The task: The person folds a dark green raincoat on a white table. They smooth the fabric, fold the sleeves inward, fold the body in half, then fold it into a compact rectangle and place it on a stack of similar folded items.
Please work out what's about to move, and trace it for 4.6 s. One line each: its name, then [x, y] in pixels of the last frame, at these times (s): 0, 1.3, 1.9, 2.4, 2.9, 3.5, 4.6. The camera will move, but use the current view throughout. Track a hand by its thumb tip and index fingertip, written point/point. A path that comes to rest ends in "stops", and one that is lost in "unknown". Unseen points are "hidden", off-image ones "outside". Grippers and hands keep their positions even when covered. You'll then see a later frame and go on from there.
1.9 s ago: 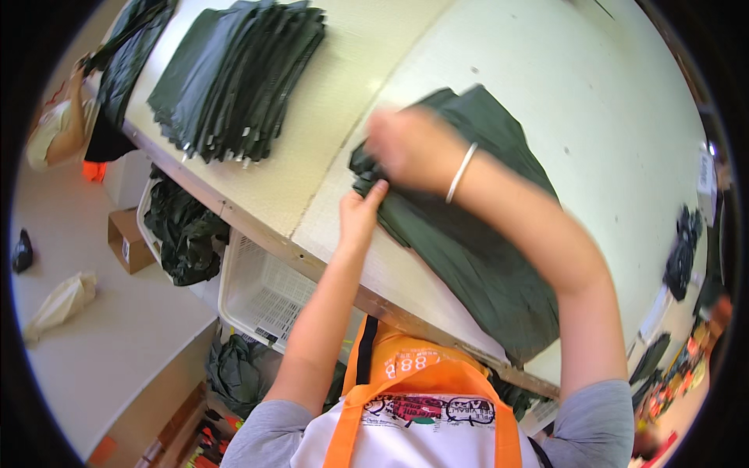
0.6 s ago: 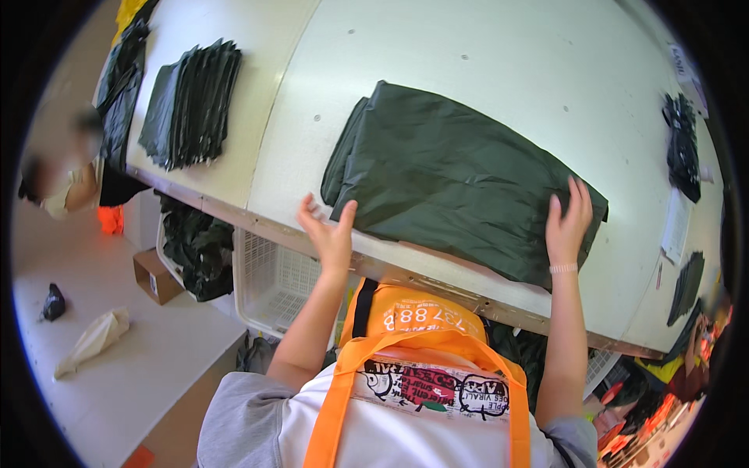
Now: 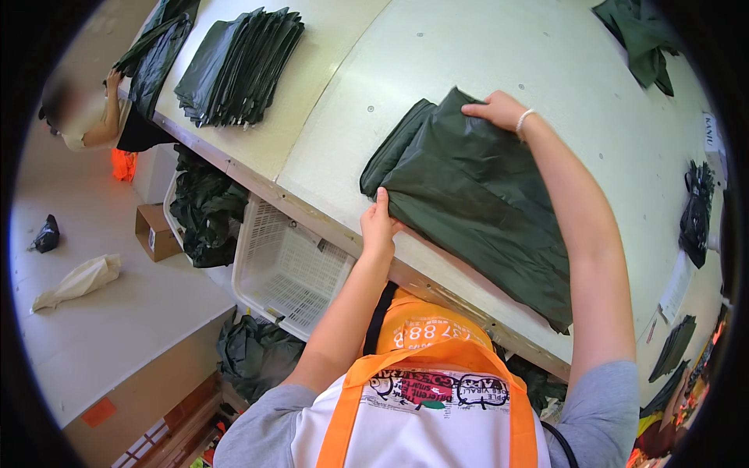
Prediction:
dark green raincoat: [480, 199] [494, 204] [470, 210] [480, 210] [472, 217] [480, 208] [478, 227]
left hand: [380, 190]/[396, 201] [525, 244]/[540, 211] [482, 213]/[510, 214] [472, 204]/[499, 212] [429, 249]/[422, 242] [438, 133]/[433, 140] [463, 239]/[463, 193]
right hand: [461, 113]/[481, 117] [564, 292]/[577, 286] [468, 145]/[490, 137] [533, 221]/[541, 222] [518, 233]/[530, 242] [542, 149]/[535, 154] [498, 235]/[529, 213]

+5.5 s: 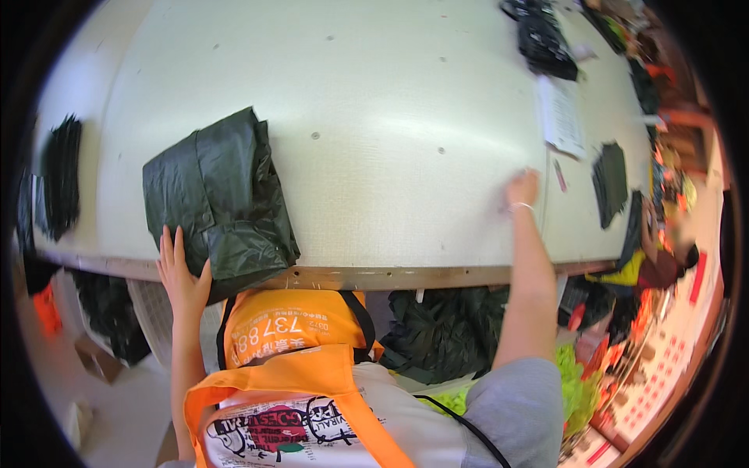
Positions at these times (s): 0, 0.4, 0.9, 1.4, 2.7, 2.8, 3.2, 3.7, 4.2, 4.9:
dark green raincoat: [220, 201] [221, 193] [225, 199] [210, 192] [217, 201] [217, 201] [218, 203] [241, 199] [215, 184] [183, 158]
pink thread snips: [559, 175] [559, 175] [463, 141] [176, 251] [445, 132] [480, 157] [487, 195] stops
left hand: [205, 260]/[177, 226] [196, 249]/[183, 225] [202, 229]/[193, 228] [204, 220]/[195, 231] [181, 248]/[157, 245] [179, 242]/[164, 238] [172, 226]/[146, 217] [204, 245]/[190, 241] [200, 238]/[178, 230] [60, 186]/[52, 186]
right hand: [517, 177]/[528, 168] [571, 186]/[577, 181] [470, 142]/[466, 133] [215, 219]/[214, 204] [443, 134]/[452, 127] [474, 153]/[484, 150] [310, 176]/[335, 136] [259, 211]/[305, 175] [235, 213]/[227, 162] [177, 197]/[176, 172]

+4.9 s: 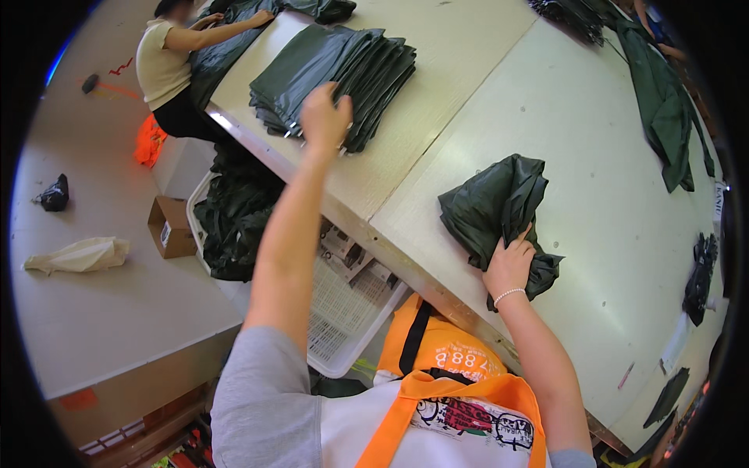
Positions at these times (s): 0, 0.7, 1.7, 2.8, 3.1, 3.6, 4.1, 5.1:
dark green raincoat: [501, 222] [602, 329] [526, 285] [543, 304] [556, 295] [535, 282] [533, 299] [575, 289]
dark green storage pouch: [304, 73] [515, 227] [556, 226] [605, 277] [615, 259] [587, 249] [586, 257] [603, 261]
left hand: [354, 108]/[337, 94] [521, 295]/[522, 276] [497, 267]/[487, 259] [546, 328]/[571, 315] [533, 289]/[551, 271] [531, 304]/[536, 294] unknown
right hand: [494, 260]/[506, 239] [594, 342]/[600, 334] [528, 316]/[542, 300] [567, 294]/[570, 284] [594, 289]/[601, 278] [570, 294]/[582, 281] [574, 268]/[576, 256] [566, 338]/[568, 323]

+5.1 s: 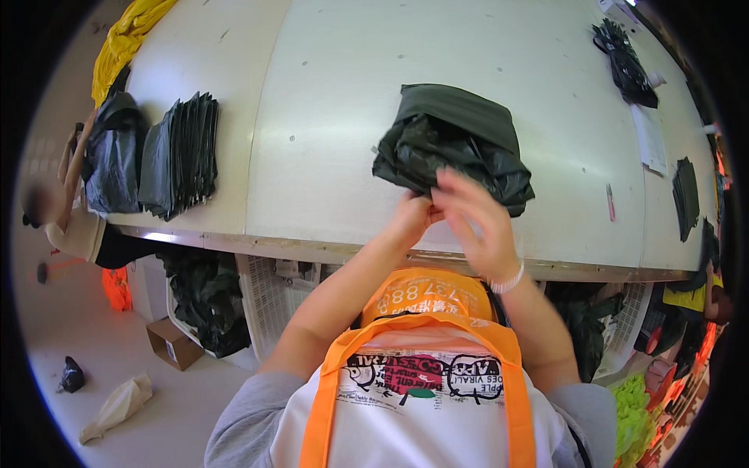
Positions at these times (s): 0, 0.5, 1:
dark green raincoat: [451, 158] [500, 157] [498, 151]
dark green storage pouch: [456, 111] [485, 106] [489, 109]
left hand: [440, 191]/[446, 178] [474, 190]/[485, 157] [493, 178]/[537, 167]
right hand: [447, 207]/[442, 192] [474, 186]/[467, 175] [483, 198]/[475, 193]

